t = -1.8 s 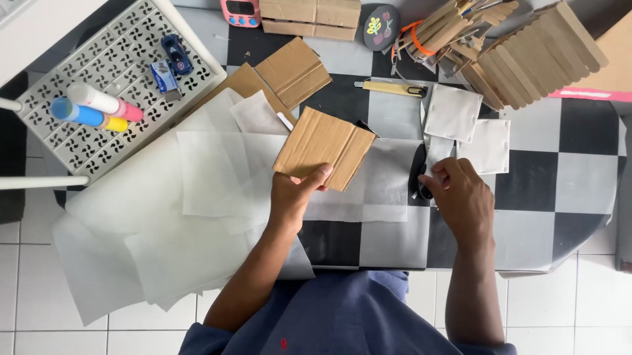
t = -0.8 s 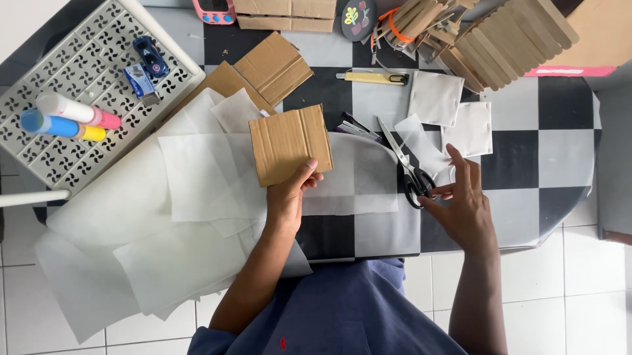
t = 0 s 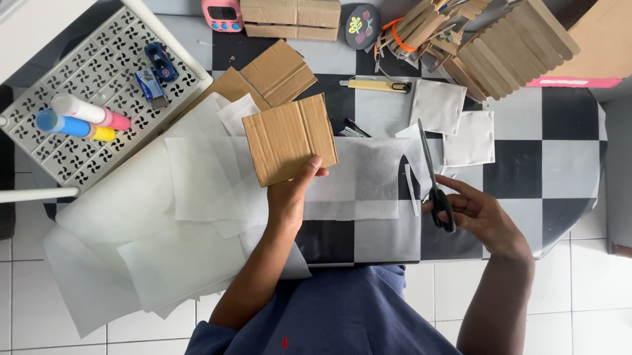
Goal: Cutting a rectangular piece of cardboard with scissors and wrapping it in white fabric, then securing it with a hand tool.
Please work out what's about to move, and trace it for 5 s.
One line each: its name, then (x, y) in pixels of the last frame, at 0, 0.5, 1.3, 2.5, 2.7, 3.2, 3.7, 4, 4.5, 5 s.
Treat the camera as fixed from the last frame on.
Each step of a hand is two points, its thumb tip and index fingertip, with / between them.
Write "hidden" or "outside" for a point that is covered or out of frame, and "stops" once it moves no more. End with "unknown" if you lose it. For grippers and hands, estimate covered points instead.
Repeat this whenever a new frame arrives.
brown corrugated cardboard piece: (290, 139) (297, 118) (347, 140) (352, 134) (352, 134) (351, 134) (358, 129) (357, 132) (359, 128) (335, 80)
black-handled scissors: (434, 184) (391, 160) (398, 146) (415, 137) (414, 136) (405, 138) (409, 140) (410, 144) (415, 142) (371, 162)
left hand: (317, 159)/(310, 150) (335, 141)/(335, 142) (364, 167)/(354, 140) (342, 160)/(342, 156) (343, 160)/(346, 156) (333, 152)/(338, 153) (366, 161)/(360, 154) (365, 161)/(357, 152) (366, 159)/(361, 156) (350, 124)/(344, 116)
right hand: (444, 214)/(436, 176) (372, 199)/(371, 170) (366, 168)/(375, 146) (386, 155)/(395, 134) (386, 153)/(392, 133) (378, 157)/(382, 137) (380, 155)/(390, 135) (379, 161)/(390, 140) (385, 159)/(393, 137) (363, 204)/(352, 160)

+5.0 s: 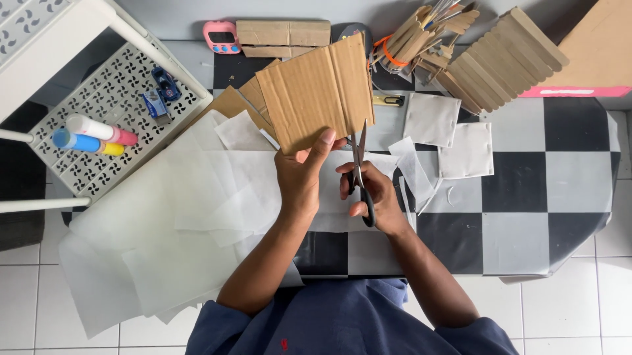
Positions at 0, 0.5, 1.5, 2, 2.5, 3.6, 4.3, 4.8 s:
brown corrugated cardboard piece: (316, 95) (343, 165) (348, 143) (302, 126) (301, 125) (300, 127) (299, 129) (307, 130)
black-handled scissors: (358, 173) (415, 147) (398, 157) (363, 173) (353, 182) (352, 180) (351, 175) (354, 172)
left hand: (331, 136)/(327, 129) (324, 184)/(325, 185) (345, 174)/(343, 182) (332, 155)/(322, 138) (335, 156)/(319, 138) (337, 158)/(328, 143) (334, 156)/(328, 146) (340, 160)/(334, 155)
right hand: (348, 214)/(341, 171) (386, 168)/(395, 138) (365, 173)/(378, 155) (350, 213)/(345, 174) (343, 224)/(336, 180) (340, 219)/(336, 181) (337, 212)/(337, 183) (337, 204)/(341, 182)

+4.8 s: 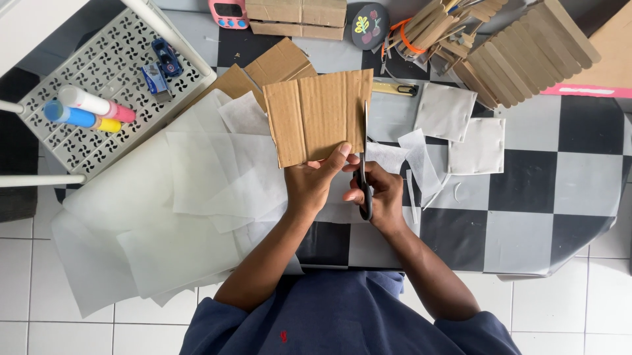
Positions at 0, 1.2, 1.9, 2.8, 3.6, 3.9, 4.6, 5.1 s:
brown corrugated cardboard piece: (318, 116) (330, 133) (343, 141) (293, 111) (303, 112) (302, 113) (300, 116) (303, 120)
black-handled scissors: (363, 163) (372, 160) (378, 160) (358, 167) (361, 169) (359, 168) stops
left hand: (351, 150)/(344, 144) (355, 162)/(354, 162) (359, 160)/(359, 162) (336, 143)/(327, 132) (342, 144)/(334, 134) (340, 144)/(335, 136) (338, 142)/(328, 127) (341, 149)/(330, 131)
right hand: (344, 196)/(348, 172) (350, 192)/(358, 176) (355, 188)/(360, 176) (343, 213)/(342, 169) (346, 212)/(342, 172) (345, 208)/(342, 173) (340, 206)/(343, 176) (341, 200)/(346, 175)

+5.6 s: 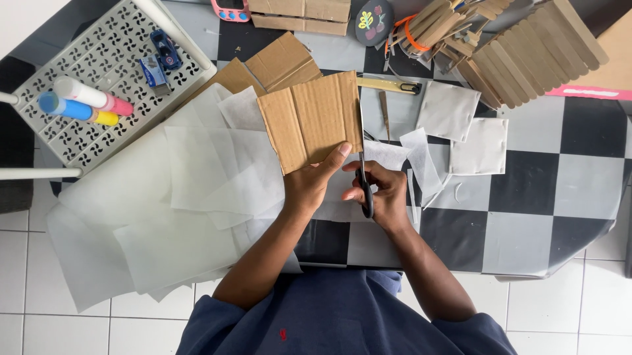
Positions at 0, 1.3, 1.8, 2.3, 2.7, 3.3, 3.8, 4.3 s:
brown corrugated cardboard piece: (311, 121) (317, 126) (314, 129) (355, 136) (357, 135) (350, 134) (344, 148) (339, 147)
black-handled scissors: (362, 160) (380, 150) (387, 150) (423, 147) (423, 146) (401, 151) stops
left hand: (344, 146)/(339, 134) (347, 156)/(331, 134) (342, 161)/(323, 133) (336, 162)/(336, 156) (335, 163)/(336, 166) (336, 157)/(334, 153) (339, 169)/(335, 151) (325, 159)/(314, 134)
right hand: (342, 195)/(349, 171) (358, 181)/(363, 163) (368, 185)/(363, 150) (383, 163)/(395, 144) (384, 160)/(398, 140) (371, 168)/(386, 145) (370, 167)/(386, 149) (375, 167)/(387, 148)

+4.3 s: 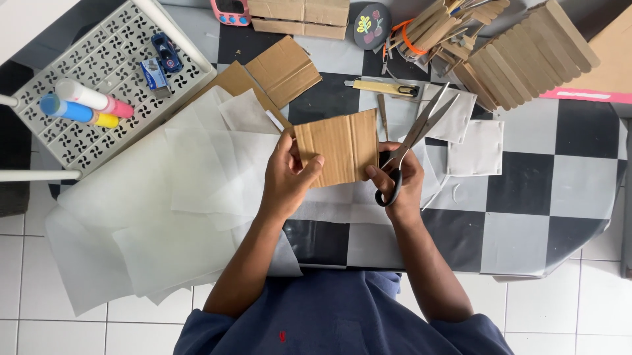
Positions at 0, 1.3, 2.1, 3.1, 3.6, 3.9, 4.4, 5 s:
brown corrugated cardboard piece: (338, 149) (320, 90) (341, 99) (343, 103) (343, 103) (344, 103) (344, 102) (334, 104)
black-handled scissors: (401, 153) (359, 170) (361, 170) (361, 167) (359, 167) (359, 165) stops
left hand: (324, 161)/(313, 136) (331, 131)/(323, 120) (352, 141)/(339, 127) (354, 141)/(341, 128) (354, 140)/(344, 130) (355, 139)/(345, 132) (356, 138)/(344, 132) (346, 134)/(340, 134)
right hand: (373, 168)/(384, 150) (349, 212)/(340, 170) (348, 212)/(339, 171) (346, 211)/(342, 170) (343, 205)/(340, 172) (342, 203)/(340, 173) (340, 200)/(340, 171) (338, 198)/(340, 173)

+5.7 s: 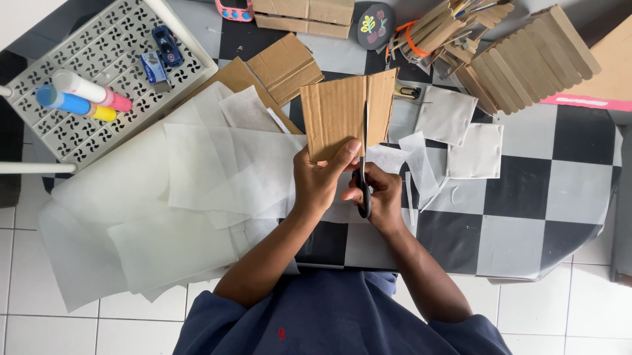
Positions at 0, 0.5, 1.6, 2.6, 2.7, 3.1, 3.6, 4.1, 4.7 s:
brown corrugated cardboard piece: (346, 115) (346, 125) (348, 141) (350, 153) (349, 153) (314, 121) stops
black-handled scissors: (363, 161) (369, 158) (374, 157) (416, 153) (415, 154) (376, 162) (359, 167) stops
left hand: (356, 143)/(350, 148) (359, 153)/(354, 152) (364, 162)/(355, 163) (341, 170)/(343, 152) (363, 184)/(358, 168) (340, 145)/(340, 141) (341, 137)/(331, 123) stops
right hand: (342, 196)/(348, 175) (348, 194)/(354, 179) (351, 189)/(358, 180) (379, 165)/(391, 148) (379, 166)/(392, 150) (359, 201)/(353, 159) (345, 209)/(340, 168) stops

